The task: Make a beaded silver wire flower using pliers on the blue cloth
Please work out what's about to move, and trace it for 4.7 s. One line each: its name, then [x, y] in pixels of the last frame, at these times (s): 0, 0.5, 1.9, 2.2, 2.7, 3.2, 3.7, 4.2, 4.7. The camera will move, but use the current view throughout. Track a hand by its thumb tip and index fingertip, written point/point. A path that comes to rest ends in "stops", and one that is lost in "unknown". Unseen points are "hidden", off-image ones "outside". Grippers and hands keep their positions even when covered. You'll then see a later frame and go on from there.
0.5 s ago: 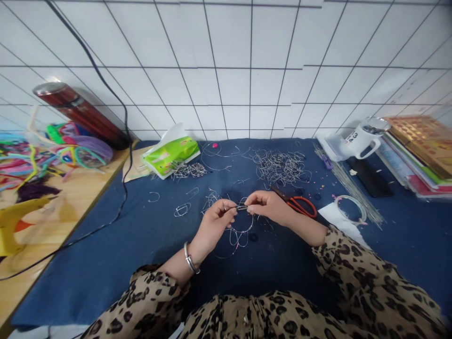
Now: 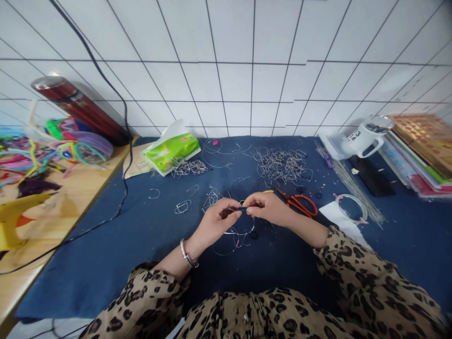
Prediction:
yellow-handled pliers: [248, 208] [247, 208] [250, 203] [255, 202] [255, 200] [255, 188] [250, 198] stops
silver wire ring with petal loops: [241, 223] [234, 218] [232, 215] [227, 213] [227, 212] [225, 209] stops
left hand: [240, 213]/[242, 207] [234, 204]/[233, 209] [225, 197]/[227, 202] [218, 193]/[220, 198] stops
right hand: [249, 212]/[245, 207] [246, 214]/[244, 213] [251, 200]/[250, 205] [261, 211]/[256, 196] [266, 205]/[258, 199] [255, 195]/[255, 185] [249, 203]/[252, 190] stops

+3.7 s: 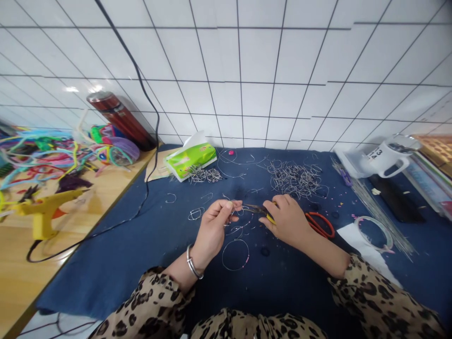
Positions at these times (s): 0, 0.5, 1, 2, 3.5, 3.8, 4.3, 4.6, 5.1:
silver wire ring with petal loops: [239, 221] [239, 220] [239, 219] [235, 216] stops
left hand: [232, 204]/[235, 207] [232, 205]/[237, 208] [232, 207]/[237, 208] [225, 203]/[229, 205] [228, 203]/[227, 202] [227, 204]/[229, 203] [226, 203]/[226, 201] [230, 205]/[231, 203] [229, 204]/[230, 202]

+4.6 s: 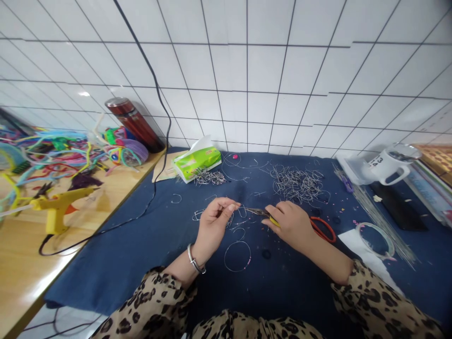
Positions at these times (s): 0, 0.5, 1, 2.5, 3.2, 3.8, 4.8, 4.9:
yellow-handled pliers: [266, 215] [267, 215] [267, 215] [268, 154] [264, 157] [265, 158] [269, 163] [269, 163]
silver wire ring with petal loops: [237, 217] [239, 215] [242, 216] [237, 160] [237, 161] [237, 160] [238, 167] [238, 168]
left hand: [235, 206]/[235, 205] [234, 205]/[235, 204] [234, 205]/[236, 204] [228, 131]/[227, 129] [228, 135]/[226, 131] [228, 136]/[224, 132] [238, 145]/[234, 136] [236, 144]/[234, 136]
right hand: [266, 221]/[268, 209] [266, 221]/[269, 209] [266, 221]/[269, 209] [266, 161]/[271, 148] [263, 161]/[266, 151] [264, 161]/[268, 155] [265, 165]/[269, 158] [265, 165]/[268, 158]

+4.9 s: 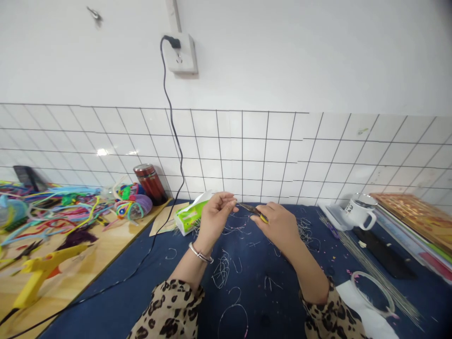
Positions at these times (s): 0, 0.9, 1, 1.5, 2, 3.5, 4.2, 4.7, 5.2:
left hand: [235, 201]/[233, 196] [229, 199]/[229, 197] [229, 199]/[229, 197] [232, 203]/[236, 201] [230, 204]/[233, 202] [231, 207]/[233, 205] [230, 206]/[233, 203] [231, 207]/[233, 205] [233, 208]/[235, 207]
right hand: [255, 216]/[257, 210] [255, 219]/[257, 213] [255, 219]/[257, 212] [253, 221]/[254, 215] [251, 222]/[253, 219] stops

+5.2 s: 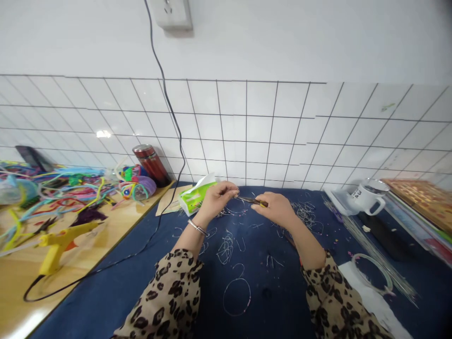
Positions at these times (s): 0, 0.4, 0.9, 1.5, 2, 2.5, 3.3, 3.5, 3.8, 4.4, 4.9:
yellow-handled pliers: [258, 202] [267, 215] [272, 247] [273, 250] [272, 252] [272, 253] [271, 251] [271, 252] [271, 254] [268, 252] [261, 257]
silver wire ring with petal loops: [237, 206] [246, 219] [250, 252] [250, 251] [252, 251] [253, 252] [251, 251] [251, 251] [253, 251] [242, 260] [212, 244]
left hand: [237, 191]/[239, 191] [245, 200]/[245, 205] [250, 230]/[249, 235] [246, 233]/[246, 236] [246, 243]/[249, 242] [247, 245]/[250, 244] [245, 238]/[246, 240] [246, 241]/[247, 242] [247, 243]/[249, 243] [245, 232]/[244, 236] [215, 222]/[215, 226]
right hand: [255, 206]/[257, 206] [263, 220]/[264, 216] [269, 252]/[270, 255] [269, 255]/[268, 255] [270, 257]/[269, 250] [271, 257]/[270, 251] [270, 256]/[270, 252] [269, 257]/[269, 253] [270, 258]/[270, 255] [265, 257]/[265, 255] [263, 262]/[261, 253]

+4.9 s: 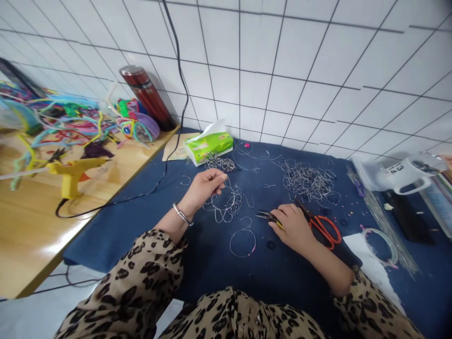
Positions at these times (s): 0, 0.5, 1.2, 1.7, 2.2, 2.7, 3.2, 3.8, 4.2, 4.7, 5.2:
yellow-handled pliers: [271, 218] [270, 214] [264, 209] [256, 205] [253, 204] [271, 210] [282, 214] stops
silver wire ring with petal loops: [222, 199] [220, 199] [215, 186] [209, 179] [209, 179] [229, 199] [248, 215] [263, 218] [260, 216] [257, 214] [256, 215]
small U-shaped wire petal: hidden hidden hidden hidden [243, 200] [253, 208] [266, 207] hidden hidden hidden hidden
left hand: [227, 177]/[226, 180] [224, 176]/[223, 181] [209, 164]/[210, 169] [196, 159]/[199, 163] [196, 158]/[199, 164] [226, 176]/[227, 180] [253, 194]/[254, 198] [275, 210]/[283, 208] [263, 201]/[265, 204] [254, 203]/[256, 206] [258, 204]/[260, 205]
right hand: [273, 223]/[272, 214] [269, 218]/[268, 210] [263, 212]/[264, 206] [255, 209]/[258, 205] [250, 206]/[256, 207] [267, 212]/[268, 216] [278, 216]/[276, 215] [283, 218]/[282, 215] stops

